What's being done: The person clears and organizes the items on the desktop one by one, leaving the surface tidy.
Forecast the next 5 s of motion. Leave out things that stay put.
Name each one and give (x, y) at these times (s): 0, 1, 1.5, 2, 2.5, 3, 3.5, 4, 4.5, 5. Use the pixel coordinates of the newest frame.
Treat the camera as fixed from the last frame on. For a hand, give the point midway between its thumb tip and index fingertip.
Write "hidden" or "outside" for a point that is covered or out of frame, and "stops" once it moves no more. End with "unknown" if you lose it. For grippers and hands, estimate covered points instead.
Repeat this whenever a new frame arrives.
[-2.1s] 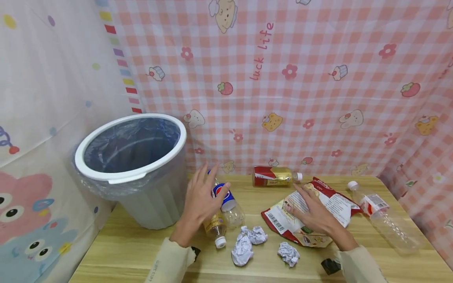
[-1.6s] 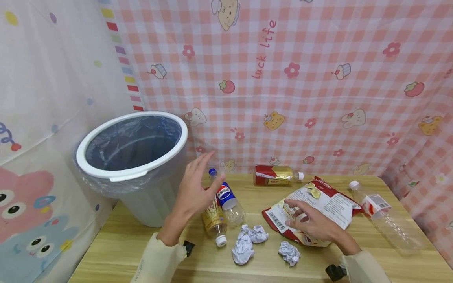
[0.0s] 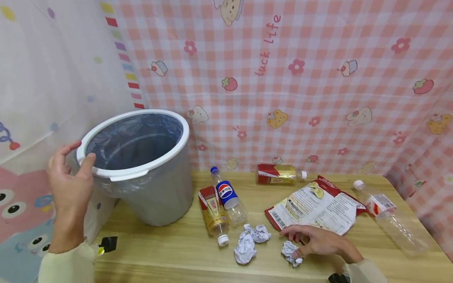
crumpled white paper ball: (291, 253) (291, 252) (292, 249) (291, 248) (284, 229) (274, 207) (261, 187) (241, 163) (219, 145) (200, 132)
left hand: (92, 147) (101, 152) stops
right hand: (284, 239) (282, 241) (283, 239) (282, 237) (276, 219) (268, 199) (257, 179) (238, 156) (219, 139) (200, 126)

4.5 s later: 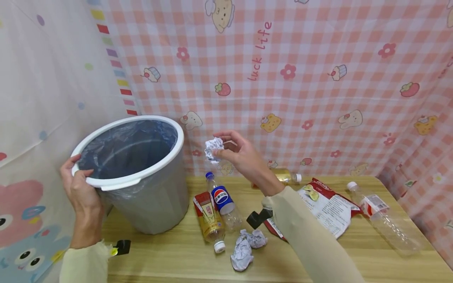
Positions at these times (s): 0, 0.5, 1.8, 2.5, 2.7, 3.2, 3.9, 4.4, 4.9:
crumpled white paper ball: (214, 149) (194, 137) (166, 135) hidden hidden hidden hidden hidden hidden
right hand: (213, 144) (194, 131) (169, 128) (171, 128) (173, 129) (188, 138) (213, 163) (233, 177) (245, 194)

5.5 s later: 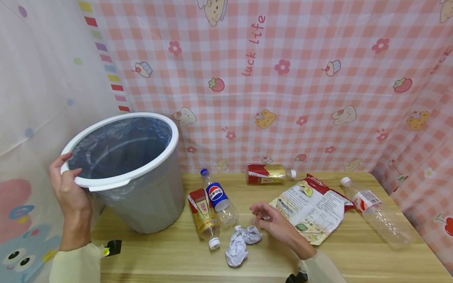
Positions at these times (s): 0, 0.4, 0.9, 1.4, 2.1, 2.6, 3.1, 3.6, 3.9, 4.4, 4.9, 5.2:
crumpled white paper ball: (251, 234) (251, 234) (251, 234) (251, 234) (251, 234) (251, 233) (250, 231) (250, 227) (250, 225) (250, 220) (250, 216) (247, 213)
right hand: (250, 212) (249, 217) (248, 225) (249, 229) (249, 228) (249, 227) (249, 225) (250, 221) (250, 218) (250, 214) (250, 210) (247, 206)

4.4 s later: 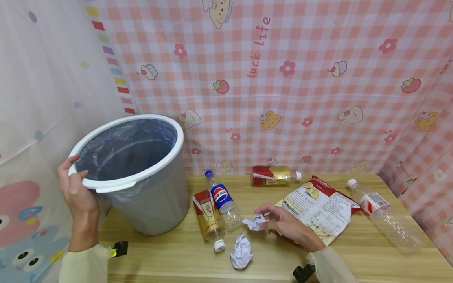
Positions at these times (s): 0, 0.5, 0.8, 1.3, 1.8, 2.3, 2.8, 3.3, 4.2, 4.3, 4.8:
crumpled white paper ball: (256, 222) (255, 218) (252, 215) (239, 204) (229, 190) (218, 177) (207, 166) (202, 157) (187, 142) (182, 141) (162, 140)
right hand: (255, 216) (255, 212) (252, 208) (241, 198) (232, 185) (222, 174) (213, 162) (208, 154) (193, 139) (189, 138) (170, 138)

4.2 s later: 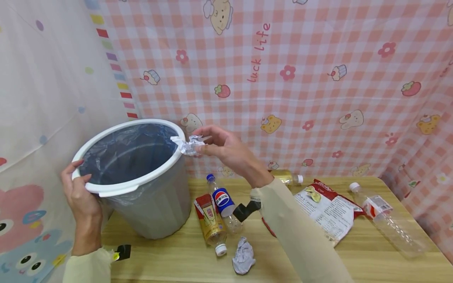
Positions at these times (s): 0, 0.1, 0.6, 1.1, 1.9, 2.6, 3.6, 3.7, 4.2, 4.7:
crumpled white paper ball: (188, 145) (184, 144) (164, 144) (156, 139) (154, 166) hidden hidden hidden hidden hidden
right hand: (195, 143) (191, 142) (171, 141) (163, 138) (164, 135) (166, 138) (175, 149) (177, 150) (188, 160) (200, 176)

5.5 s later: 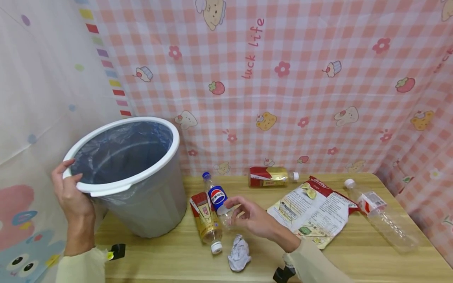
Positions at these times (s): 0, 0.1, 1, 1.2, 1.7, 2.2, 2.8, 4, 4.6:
crumpled white paper ball: (240, 248) (240, 248) (240, 248) (239, 247) (240, 249) (241, 251) (240, 248) (237, 236) (235, 225)
crumpled white paper ball: (238, 264) (238, 264) (238, 264) (239, 265) (241, 267) (243, 269) (243, 266) (238, 257) (235, 249)
right hand: (225, 210) (227, 214) (233, 242) (233, 238) (234, 236) (237, 236) (236, 233) (237, 221) (236, 209)

